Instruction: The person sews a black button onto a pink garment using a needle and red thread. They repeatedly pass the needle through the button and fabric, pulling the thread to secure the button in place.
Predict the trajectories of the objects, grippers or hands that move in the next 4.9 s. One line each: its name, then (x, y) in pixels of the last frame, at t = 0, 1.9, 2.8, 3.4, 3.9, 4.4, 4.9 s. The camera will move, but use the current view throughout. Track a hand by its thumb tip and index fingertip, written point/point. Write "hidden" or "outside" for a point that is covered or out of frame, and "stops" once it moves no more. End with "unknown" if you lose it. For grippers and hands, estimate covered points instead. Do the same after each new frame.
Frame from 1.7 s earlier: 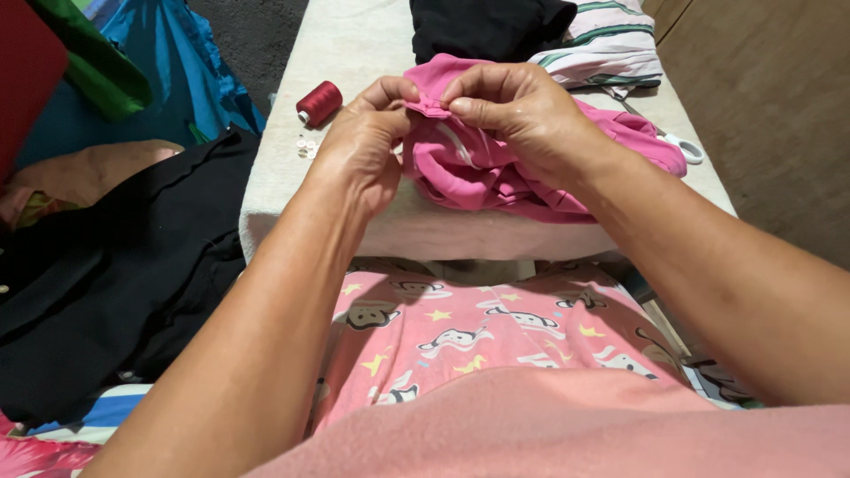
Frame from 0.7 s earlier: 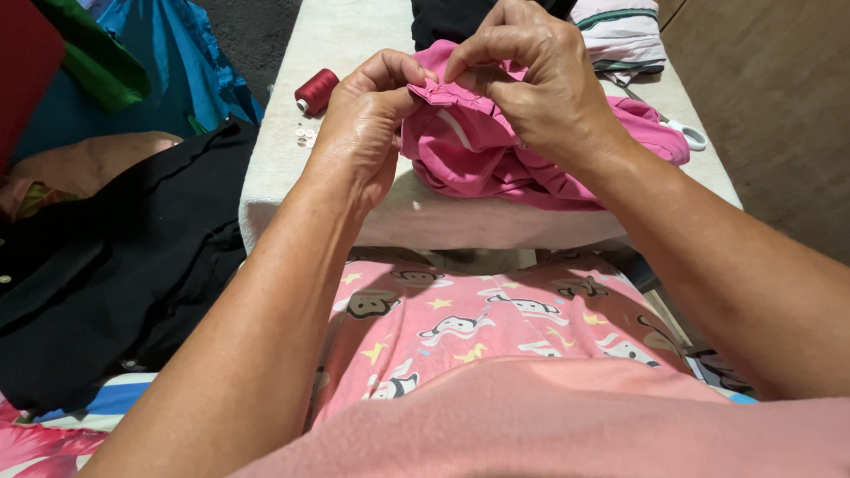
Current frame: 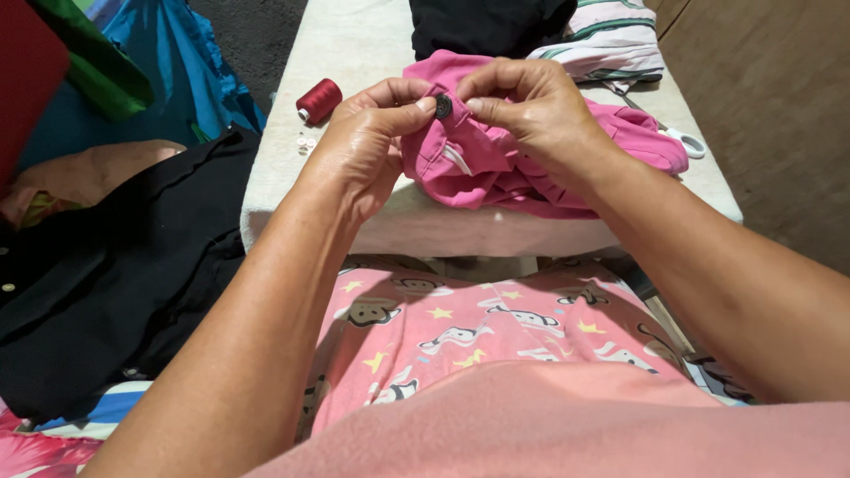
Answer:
pink garment: (502, 157) (503, 141) (526, 138) (529, 138) (522, 141) (488, 153) (480, 155)
black button: (442, 106) (441, 118) (420, 150) (423, 152) (436, 119) stops
left hand: (431, 101)/(434, 93) (427, 118)/(422, 109) (414, 148)/(418, 150) (414, 155)/(414, 159) (426, 116)/(428, 128) stops
right hand: (465, 106)/(456, 98) outside/(476, 13) unknown

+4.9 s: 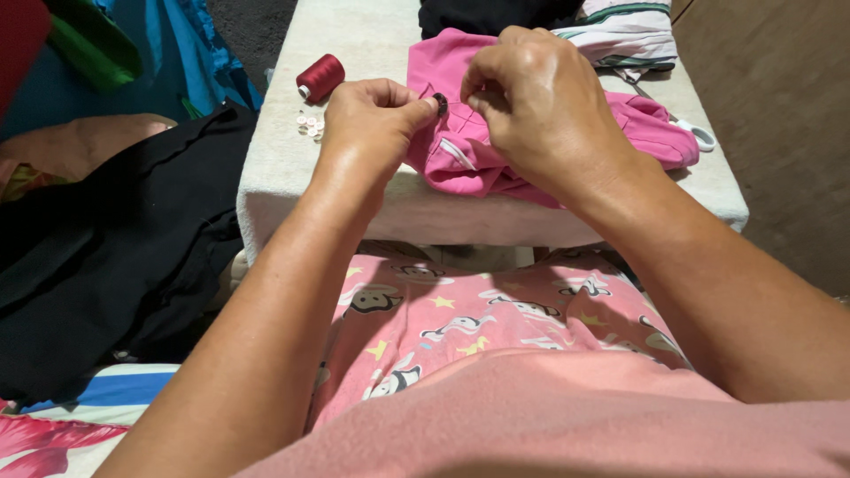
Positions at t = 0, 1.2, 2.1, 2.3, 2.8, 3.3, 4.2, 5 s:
pink garment: (485, 143) (475, 145) (472, 154) (487, 145) (521, 138) (518, 156) (514, 156) (532, 133)
black button: (440, 102) (438, 107) (444, 100) (445, 98) (459, 93) (477, 82) (481, 78) (444, 96)
left hand: (434, 100)/(429, 113) (434, 104)/(425, 107) (445, 98)/(439, 92) (440, 94)/(433, 99) (448, 94)/(448, 89) (466, 80)/(469, 75) (475, 77)/(472, 73) (426, 92)/(441, 91)
right hand: (484, 89)/(477, 87) (482, 91)/(471, 88) (466, 103)/(468, 100) (467, 97)/(474, 78) (489, 48)/(489, 55) (474, 66)/(482, 74) (472, 67)/(454, 69) outside

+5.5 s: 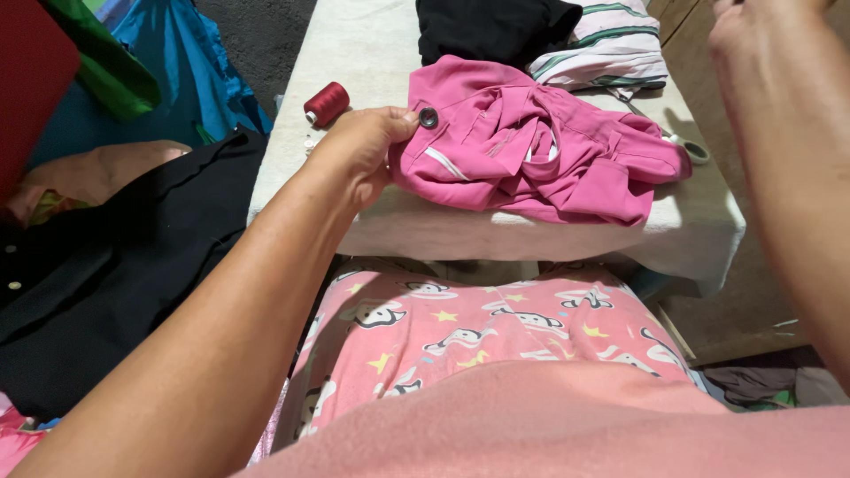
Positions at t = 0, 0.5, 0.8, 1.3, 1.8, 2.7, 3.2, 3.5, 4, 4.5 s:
pink garment: (531, 142) (529, 136) (521, 140) (491, 169) (494, 159) stops
black button: (428, 118) (424, 128) (432, 124) (437, 116) (437, 110) (444, 112) (445, 106) (446, 106) stops
left hand: (412, 113)/(431, 116) (410, 127)/(426, 127) (417, 122)/(436, 121) (419, 111)/(439, 114) (428, 111)/(436, 111) (438, 113)/(448, 112) (436, 105)/(446, 106) stops
right hand: outside outside/(669, 5) (535, 59)/(516, 65) (448, 110)/(454, 112) (463, 111)/(457, 110) (463, 119)/(457, 114) (469, 115)/(463, 111) (472, 117)/(463, 110) (466, 110)/(456, 103) (466, 116)/(462, 113)

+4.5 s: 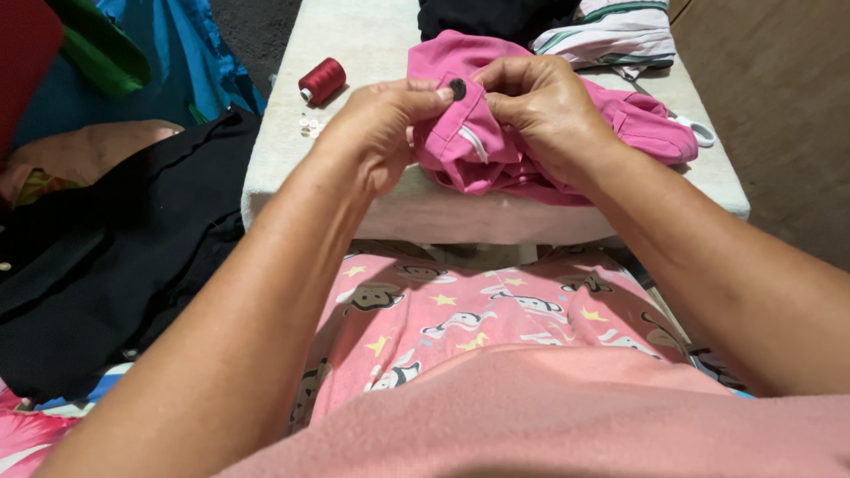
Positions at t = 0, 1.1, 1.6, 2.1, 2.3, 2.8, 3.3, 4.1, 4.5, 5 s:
pink garment: (505, 143) (527, 127) (530, 124) (533, 127) (522, 136) (493, 144) (465, 157) (489, 148) (510, 146) (509, 156)
black button: (457, 89) (439, 115) (426, 133) (433, 121) (437, 114) (439, 106) (434, 113) (432, 102) (439, 105) (459, 99)
sewing needle with red thread: hidden hidden hidden hidden hidden (456, 99) (443, 110) (443, 100) hidden hidden
left hand: (445, 88)/(451, 87) (432, 115)/(432, 118) (423, 134)/(417, 137) (427, 122)/(423, 129) (430, 115)/(426, 122) (432, 105)/(427, 111) (429, 111)/(421, 118) (427, 100)/(421, 106) (432, 104)/(430, 109) (449, 101)/(448, 93)

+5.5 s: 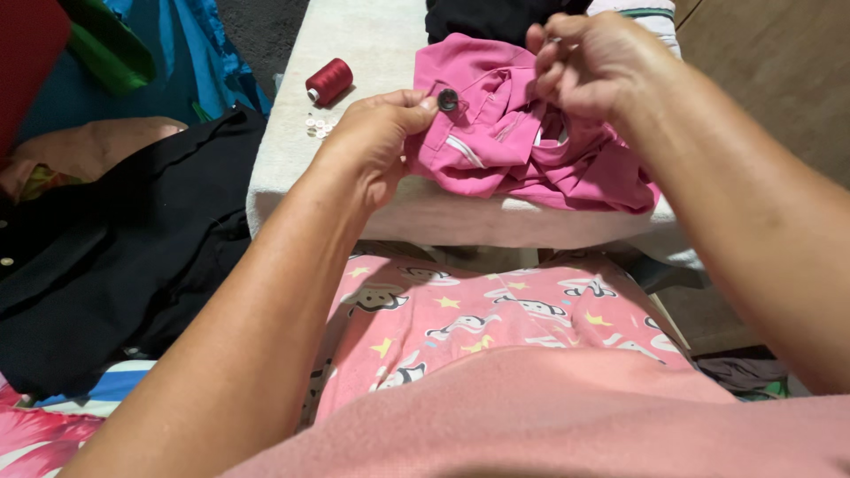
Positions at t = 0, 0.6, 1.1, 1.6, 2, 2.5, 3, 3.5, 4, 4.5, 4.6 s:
pink garment: (525, 129) (531, 122) (533, 125) (536, 127) (533, 125) (516, 148) (515, 140) (519, 143) stops
black button: (448, 101) (434, 98) (436, 99) (438, 118) (441, 100) (451, 92) (452, 83) (456, 85) (460, 81) (466, 86) (466, 85)
left hand: (434, 101)/(444, 103) (420, 99)/(436, 99) (422, 100)/(434, 101) (429, 119)/(443, 121) (427, 103)/(441, 102) (432, 86)/(445, 91) (441, 87)/(448, 83) (443, 89)/(452, 85) (449, 90)/(455, 86) (453, 89)/(466, 88) (452, 90)/(466, 86)
right hand: (544, 26)/(549, 29) outside (672, 16)/(672, 1) outside (564, 18)/(559, 13) (464, 82)/(470, 86) (479, 91)/(472, 86) stops

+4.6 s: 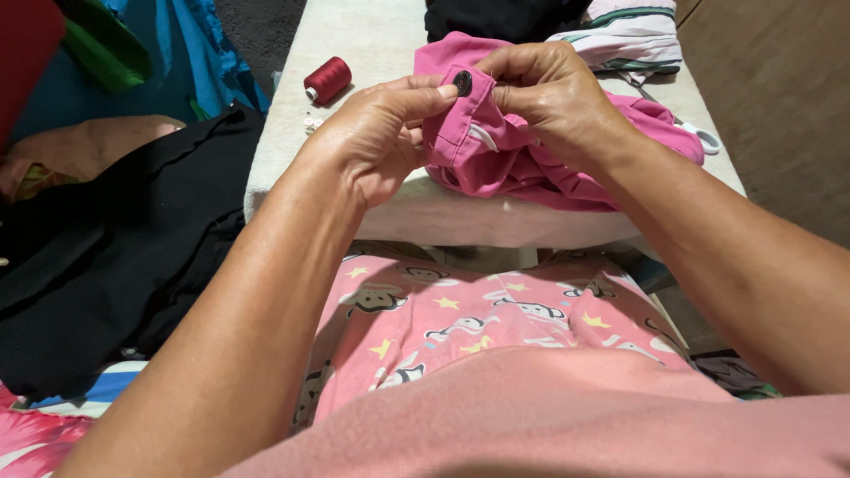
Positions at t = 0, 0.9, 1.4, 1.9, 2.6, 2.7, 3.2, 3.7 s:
right hand: (478, 91)/(468, 86) (477, 90)/(468, 86) (481, 90)/(469, 83) (480, 87)/(469, 79) (480, 97)/(470, 93) (480, 100)/(470, 95) (487, 98)/(480, 92) (475, 51)/(468, 44)

